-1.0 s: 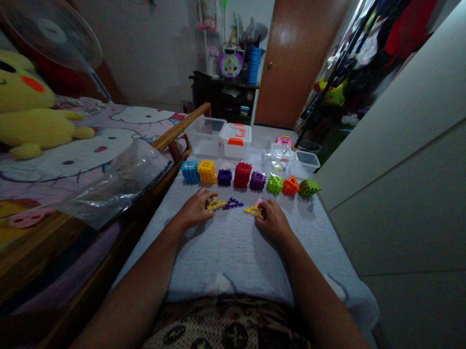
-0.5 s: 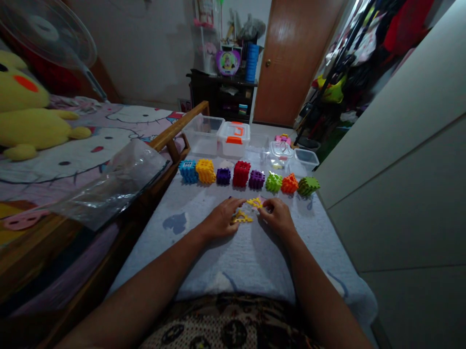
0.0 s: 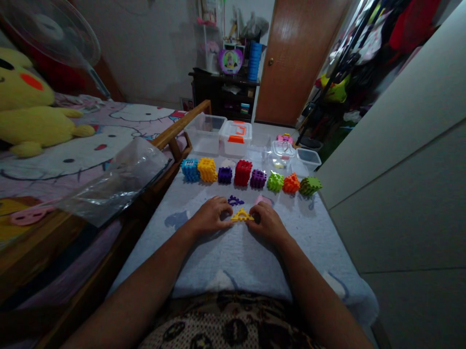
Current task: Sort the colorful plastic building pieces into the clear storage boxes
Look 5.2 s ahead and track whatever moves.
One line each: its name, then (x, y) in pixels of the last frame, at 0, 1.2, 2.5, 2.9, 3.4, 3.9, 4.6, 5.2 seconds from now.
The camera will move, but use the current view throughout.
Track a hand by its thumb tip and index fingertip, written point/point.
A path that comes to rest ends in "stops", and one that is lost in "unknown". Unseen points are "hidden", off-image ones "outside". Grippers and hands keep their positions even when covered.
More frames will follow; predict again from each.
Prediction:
yellow triangular building piece: (240, 217) (213, 173) hidden hidden hidden hidden hidden hidden
yellow triangular building piece: (243, 215) (215, 171) hidden hidden hidden hidden hidden hidden
purple triangular building piece: (235, 201) (235, 201) (235, 201) (237, 200) (229, 191) (231, 201) (223, 174) hidden
left hand: (233, 224)/(232, 217) (207, 179)/(205, 180) (229, 196)/(229, 192) (229, 205)/(235, 198) (223, 198)/(226, 197) (223, 207)/(220, 208) (224, 179)/(221, 181) (228, 178)/(222, 179)

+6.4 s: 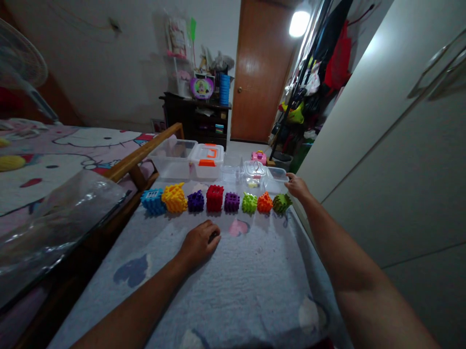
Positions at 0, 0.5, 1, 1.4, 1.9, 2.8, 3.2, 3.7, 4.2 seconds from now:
small clear square container: (277, 178) (278, 178) (285, 182) (243, 233) (238, 236) stops
left hand: (217, 237)/(218, 239) (217, 237)/(218, 239) (218, 238)/(218, 239) (230, 263)/(224, 214) (227, 262)/(224, 215) (227, 266)/(225, 218) stops
right hand: (286, 184)/(285, 176) (287, 183)/(284, 181) (295, 198)/(293, 194) (260, 245)/(256, 244) (271, 241)/(262, 223) (249, 215)/(244, 183) (247, 213)/(241, 183) (247, 210)/(240, 182) (251, 207)/(242, 181)

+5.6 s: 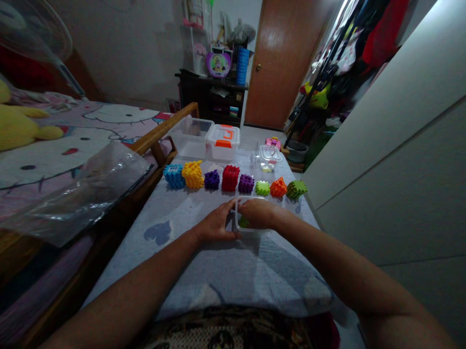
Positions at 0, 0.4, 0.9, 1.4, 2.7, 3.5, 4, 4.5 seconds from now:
stack of lime green building pieces: (262, 188) (262, 188) (262, 188) (260, 189) (246, 219) (246, 220) (251, 219) (253, 218)
left hand: (240, 239)/(242, 199) (242, 239)/(242, 200) (238, 234)/(235, 189) (242, 235)/(241, 197) stops
right hand: (244, 222)/(237, 210) (261, 204)/(252, 210) (265, 195)/(263, 182) (263, 197)/(258, 184) (252, 224)/(246, 213) (250, 222)/(242, 216) (262, 209)/(251, 202) (272, 235)/(266, 228)

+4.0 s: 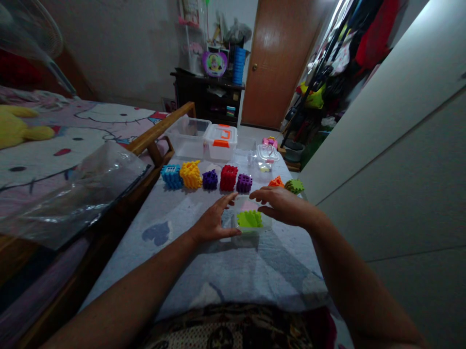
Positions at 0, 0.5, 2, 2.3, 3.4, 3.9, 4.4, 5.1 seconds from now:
small clear square container: (250, 216) (252, 215) (308, 206) stops
stack of lime green building pieces: (250, 223) (251, 222) (305, 212) stops
stack of lime green building pieces: (250, 218) (251, 217) (307, 207) stops
clear box with pink latches: (266, 160) (266, 160) (266, 160) (266, 160) (266, 160) (266, 160) (267, 156) (283, 141)
clear plastic box lid: (267, 152) (267, 152) (267, 152) (267, 152) (267, 152) (267, 152) (268, 151) (285, 135)
left hand: (240, 233)/(239, 194) (242, 231)/(240, 194) (301, 230)/(300, 204) (296, 230)/(297, 206) (284, 225)/(287, 205) (279, 167)/(277, 160) (268, 151)/(266, 155) (279, 144)/(278, 144)
right hand: (260, 208)/(249, 201) (271, 232)/(264, 226) (325, 218)/(320, 217) (328, 220)/(319, 211) (335, 198)/(325, 191) (286, 165)/(278, 161) (279, 163)/(274, 158) (306, 168)/(301, 157)

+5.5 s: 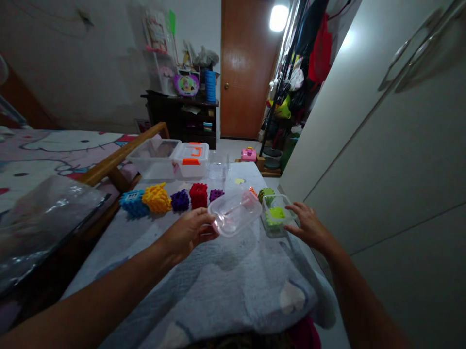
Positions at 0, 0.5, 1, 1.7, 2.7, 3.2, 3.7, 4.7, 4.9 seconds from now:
small clear square container: (277, 212) (276, 213) (269, 182) (255, 175) stops
stack of lime green building pieces: (275, 218) (275, 218) (266, 188) (254, 180) stops
stack of lime green building pieces: (277, 213) (276, 213) (267, 183) (255, 176) stops
clear box with pink latches: (235, 214) (220, 242) (219, 238) (223, 228) (218, 232) (210, 238) (211, 237) (206, 237) (207, 238)
clear plastic box lid: (234, 208) (219, 235) (218, 232) (223, 221) (216, 225) (208, 231) (209, 230) (246, 209) (252, 226)
left hand: (218, 218)/(213, 216) (203, 233)/(198, 229) (203, 229)/(198, 227) (206, 220)/(202, 220) (200, 222)/(197, 221) (187, 229)/(190, 224) (183, 232)/(189, 222) (195, 257)/(189, 213) (191, 259)/(188, 216)
right hand: (287, 225)/(284, 209) (288, 223)/(286, 222) (279, 192)/(277, 190) (263, 179)/(262, 177) (235, 214)/(237, 208) (229, 220)/(226, 216) (232, 221)/(227, 219) (249, 215)/(245, 214) (263, 222)/(259, 223)

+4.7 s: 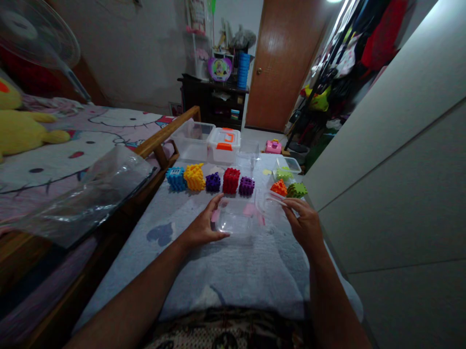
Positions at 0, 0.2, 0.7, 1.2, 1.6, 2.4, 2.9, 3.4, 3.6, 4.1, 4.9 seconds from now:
clear box with pink latches: (234, 219) (236, 221) (236, 221) (236, 221) (236, 221) (236, 221) (233, 221) (237, 225) (240, 226) (241, 229) (243, 228)
clear plastic box lid: (280, 201) (282, 218) (283, 226) stops
stack of olive green building pieces: (297, 190) (297, 190) (297, 190) (295, 190) (294, 190) (247, 213) (239, 219) (241, 228) (240, 233) (240, 232) (245, 232)
left hand: (229, 236)/(224, 195) (225, 236)/(223, 197) (224, 235)/(222, 197) (227, 233)/(222, 197) (227, 233)/(223, 197) (232, 237)/(226, 199) (231, 237)/(226, 199) (222, 234)/(231, 200) (222, 222)/(228, 195) (226, 212)/(228, 199) (229, 207)/(226, 198)
right hand: (284, 207)/(278, 205) (294, 216)/(289, 216) (301, 209)/(298, 197) (297, 199)/(293, 181) (296, 198)/(291, 186) (253, 225)/(240, 209) (244, 229)/(239, 217) (251, 234)/(237, 226) (246, 234)/(235, 230) (247, 241)/(235, 230) (272, 204)/(267, 203)

